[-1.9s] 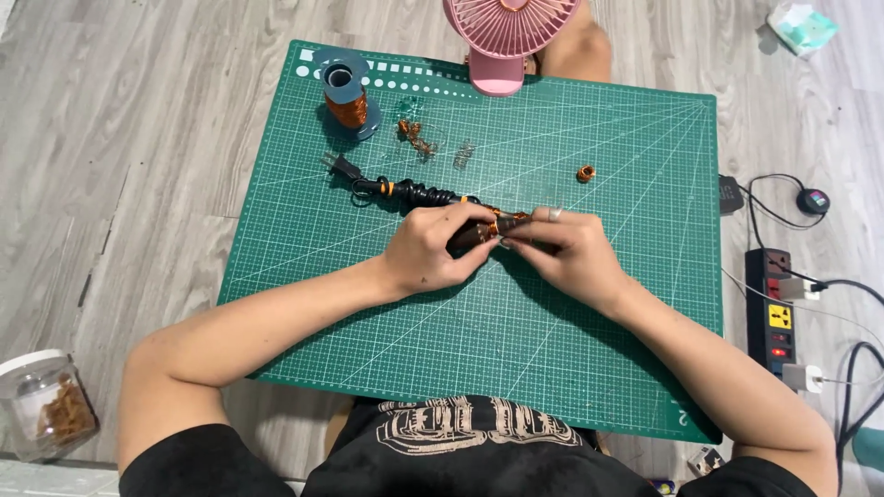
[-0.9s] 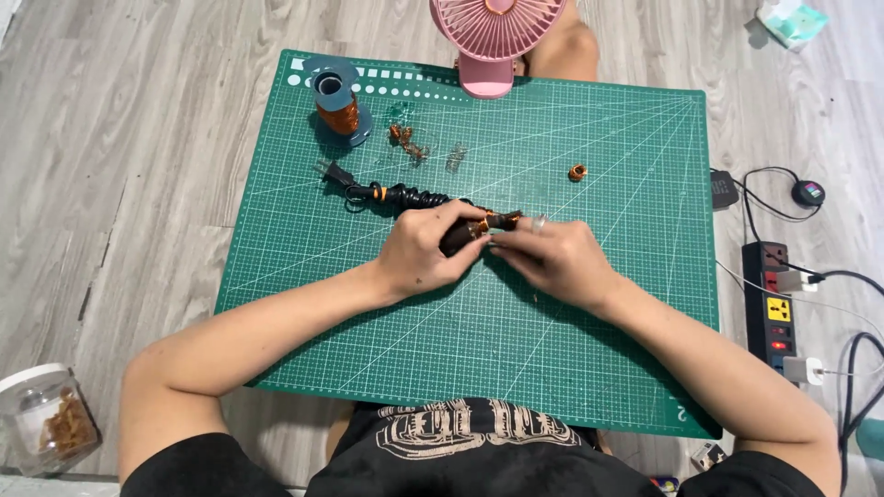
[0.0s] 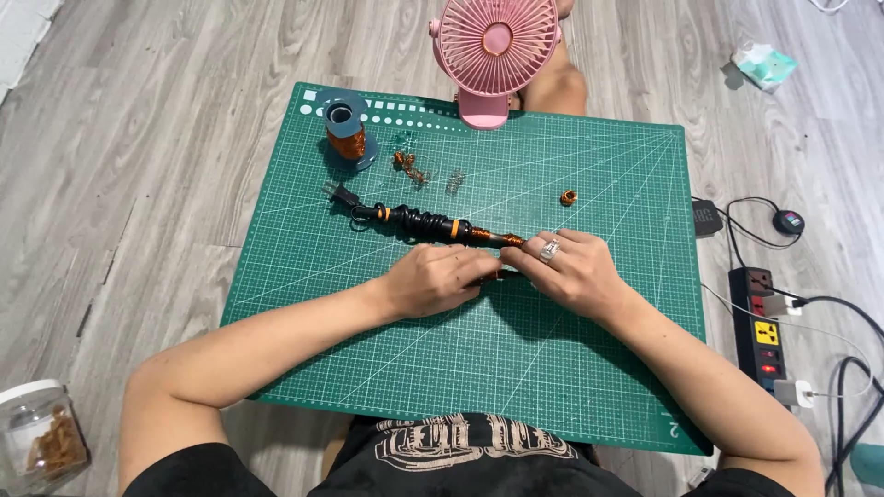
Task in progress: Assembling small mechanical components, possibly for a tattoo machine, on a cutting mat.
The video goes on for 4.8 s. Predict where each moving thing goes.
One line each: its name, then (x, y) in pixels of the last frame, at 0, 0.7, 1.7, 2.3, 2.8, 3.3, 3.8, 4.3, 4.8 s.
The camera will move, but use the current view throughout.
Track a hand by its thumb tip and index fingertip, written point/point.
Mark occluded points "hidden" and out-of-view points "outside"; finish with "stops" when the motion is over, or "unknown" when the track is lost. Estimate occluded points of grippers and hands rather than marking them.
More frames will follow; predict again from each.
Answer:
dark-handled screwdriver: (490, 276) (496, 281) (468, 255) (469, 255) (489, 284) (464, 251) (479, 271) (489, 280) (467, 258)
thin copper wire: (499, 271) (505, 266) (488, 254) (487, 249) (497, 280) (480, 247) (488, 267) (500, 276) (480, 254)
left hand: (483, 281)/(496, 260) (484, 280)/(497, 269) (477, 257)/(481, 240) (473, 261)/(479, 241) (484, 289)/(496, 270) (476, 260)/(481, 239) (481, 277)/(489, 258) (484, 286)/(496, 270) (473, 266)/(479, 244)
right hand: (515, 253)/(510, 253) (526, 234)/(520, 240) (504, 292)/(499, 293) (511, 322)/(506, 332) (530, 246)/(499, 240) (510, 263)/(495, 259) (510, 270)/(488, 263) (520, 250)/(505, 258) (500, 271)/(491, 269)

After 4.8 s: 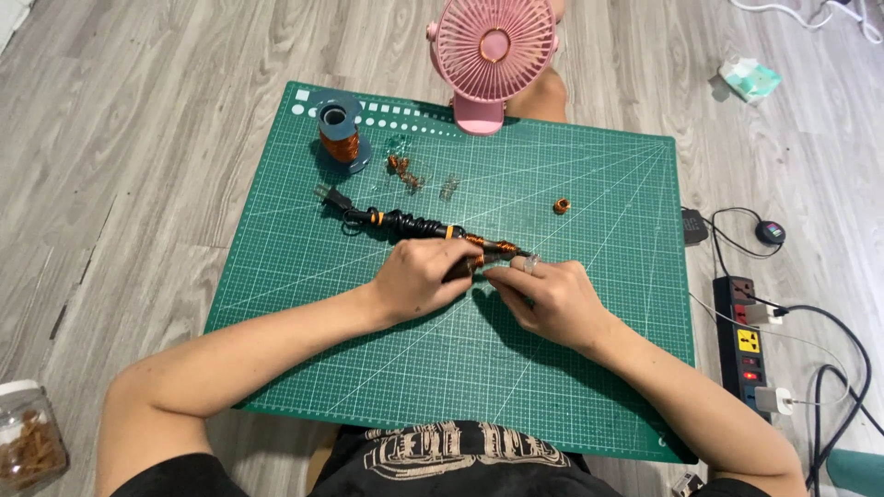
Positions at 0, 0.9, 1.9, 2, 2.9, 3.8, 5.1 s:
dark-handled screwdriver: (466, 265) (460, 261) (473, 290) (467, 275) (484, 289) (486, 292) (467, 269)
thin copper wire: (479, 262) (477, 257) (489, 285) (485, 269) (498, 284) (497, 287) (481, 265)
left hand: (471, 273)/(478, 252) (473, 272)/(480, 250) (479, 294)/(492, 279) (475, 281)/(486, 264) (481, 295)/(495, 275) (480, 295)/(494, 276) (473, 274)/(485, 253)
right hand: (499, 280)/(490, 278) (498, 278)/(489, 279) (497, 276)/(494, 277) (494, 275)/(490, 276) (504, 260)/(505, 258) (503, 259)/(504, 258) (502, 274)/(493, 275)

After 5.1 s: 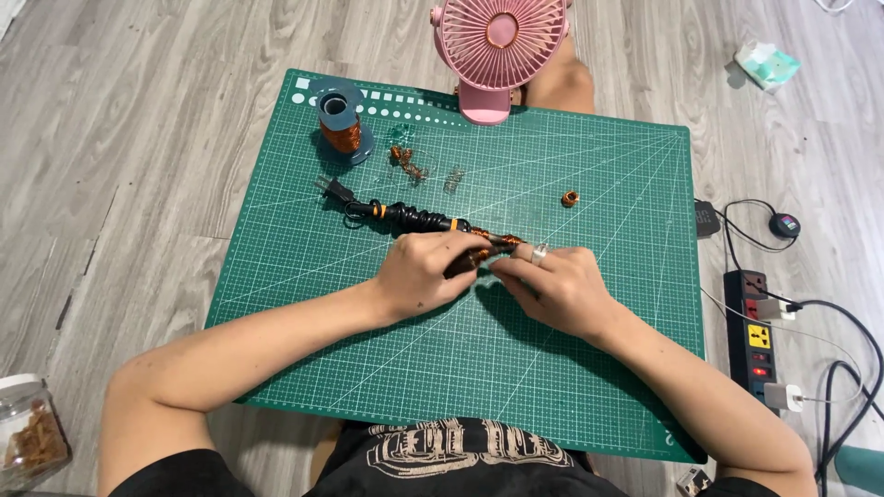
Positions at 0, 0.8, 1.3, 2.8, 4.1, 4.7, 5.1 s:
dark-handled screwdriver: (470, 260) (491, 282) (475, 272) (490, 282) (478, 271) (466, 253) (483, 285)
thin copper wire: (483, 255) (502, 278) (487, 266) (499, 279) (487, 268) (480, 248) (495, 282)
left hand: (476, 265)/(488, 243) (487, 286)/(499, 273) (482, 274)/(491, 254) (487, 285)/(501, 267) (479, 273)/(491, 252) (478, 257)/(486, 235) (483, 290)/(495, 269)
right hand: (505, 265)/(496, 266) (507, 255)/(506, 251) (509, 263)/(499, 268) (508, 257)/(509, 254) (509, 262)/(501, 263) (501, 268)/(493, 267) (505, 261)/(510, 259)

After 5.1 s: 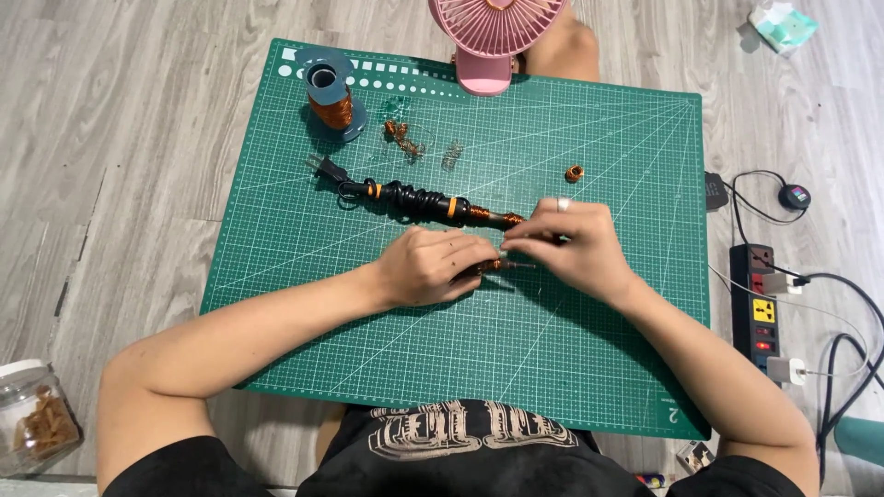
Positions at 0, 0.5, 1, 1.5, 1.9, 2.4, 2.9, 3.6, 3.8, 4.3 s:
dark-handled screwdriver: (483, 266) (462, 236) (472, 243) (483, 249) (456, 224) (480, 273) (494, 279) (478, 271) (487, 271) (475, 266)
thin copper wire: (496, 264) (478, 229) (487, 237) (496, 244) (472, 220) (493, 270) (501, 276) (490, 269) (499, 269) (488, 262)
left hand: (484, 272)/(496, 250) (474, 238)/(486, 218) (472, 239)/(484, 228) (480, 255)/(494, 237) (479, 240)/(481, 211) (480, 275)/(495, 257) (484, 284)/(500, 268) (476, 272)/(488, 255) (485, 281)/(497, 259) (483, 268)/(492, 247)
right hand: (506, 242)/(512, 240) (498, 260)/(494, 259) (519, 253)/(502, 248) (521, 235)/(497, 226) (514, 246)/(491, 239) (513, 237)/(511, 236) (505, 244)/(500, 234) (507, 243)/(504, 241) (510, 234)/(509, 230) (505, 247)/(497, 254)

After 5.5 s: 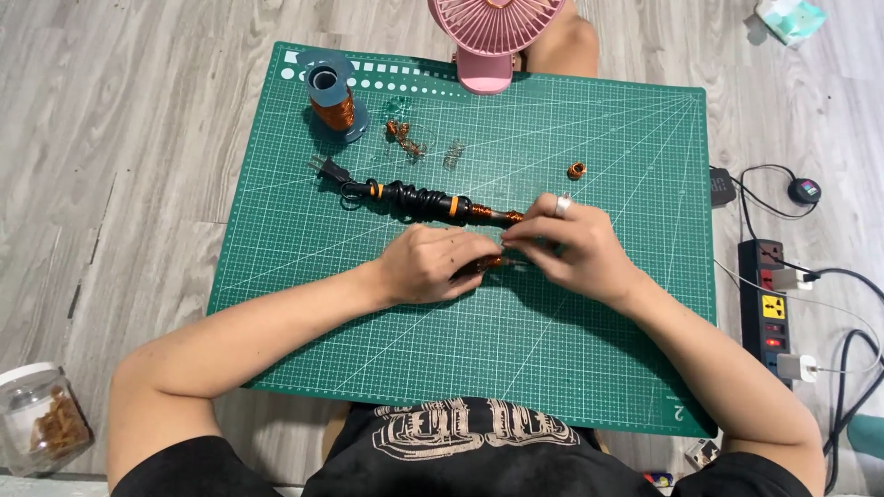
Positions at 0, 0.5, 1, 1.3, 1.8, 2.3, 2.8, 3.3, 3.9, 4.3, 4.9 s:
dark-handled screwdriver: (482, 262) (464, 238) (474, 259) (474, 261) (468, 249) (456, 219) (470, 240) (486, 234) (473, 250) (483, 259) (446, 206)
thin copper wire: (496, 260) (481, 231) (489, 257) (489, 257) (483, 244) (467, 215) (483, 235) (486, 238) (482, 248) (484, 253) (459, 202)
left hand: (485, 266)/(496, 248) (478, 240)/(487, 219) (490, 263)/(492, 245) (489, 265)/(491, 247) (488, 255)/(489, 237) (472, 220)/(473, 210) (485, 239)/(483, 225) (481, 242)/(482, 231) (477, 256)/(482, 222) (475, 261)/(486, 247) (459, 207)/(461, 195)
right hand: (512, 237)/(508, 238) (500, 250)/(497, 249) (502, 244)/(500, 248) (509, 241)/(506, 241) (497, 247)/(494, 243) (503, 239)/(486, 225) (506, 260)/(491, 260) (509, 273)/(483, 266) (541, 270)/(485, 229) (540, 273)/(486, 225) (508, 229)/(495, 220)

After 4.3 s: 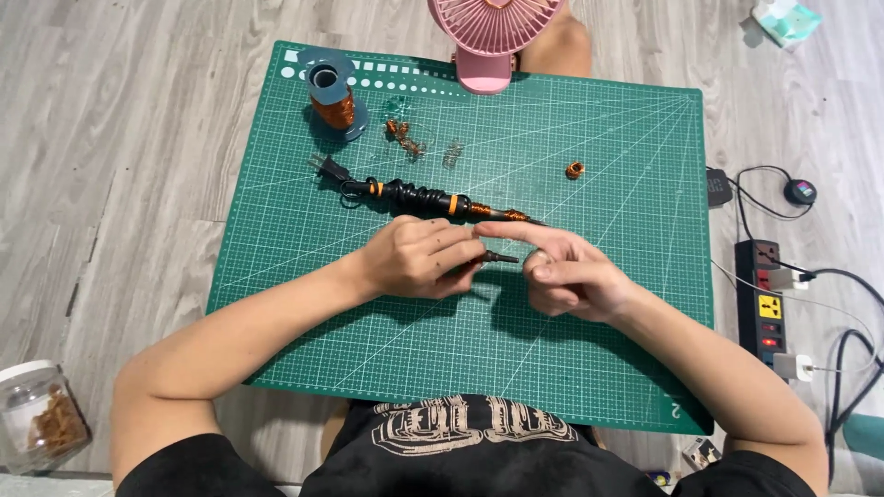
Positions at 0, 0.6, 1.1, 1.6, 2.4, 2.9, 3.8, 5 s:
dark-handled screwdriver: (482, 258) (445, 206) (461, 241) (463, 250) (462, 241) (469, 252) (464, 244) (476, 269)
thin copper wire: (483, 253) (458, 201) (475, 238) (475, 248) (481, 238) (488, 246) (485, 244) (495, 271)
left hand: (474, 260)/(485, 247) (458, 206)/(461, 194) (477, 245)/(474, 232) (477, 256)/(471, 244) (478, 251)/(485, 240) (483, 256)/(489, 240) (489, 264)/(497, 239) (497, 280)/(500, 260)
right hand: (539, 273)/(485, 225) (507, 229)/(494, 219) (502, 256)/(483, 258) (505, 247)/(487, 248) (495, 242)/(492, 240) (510, 234)/(501, 236) (500, 243)/(500, 243) (510, 252)/(505, 245)

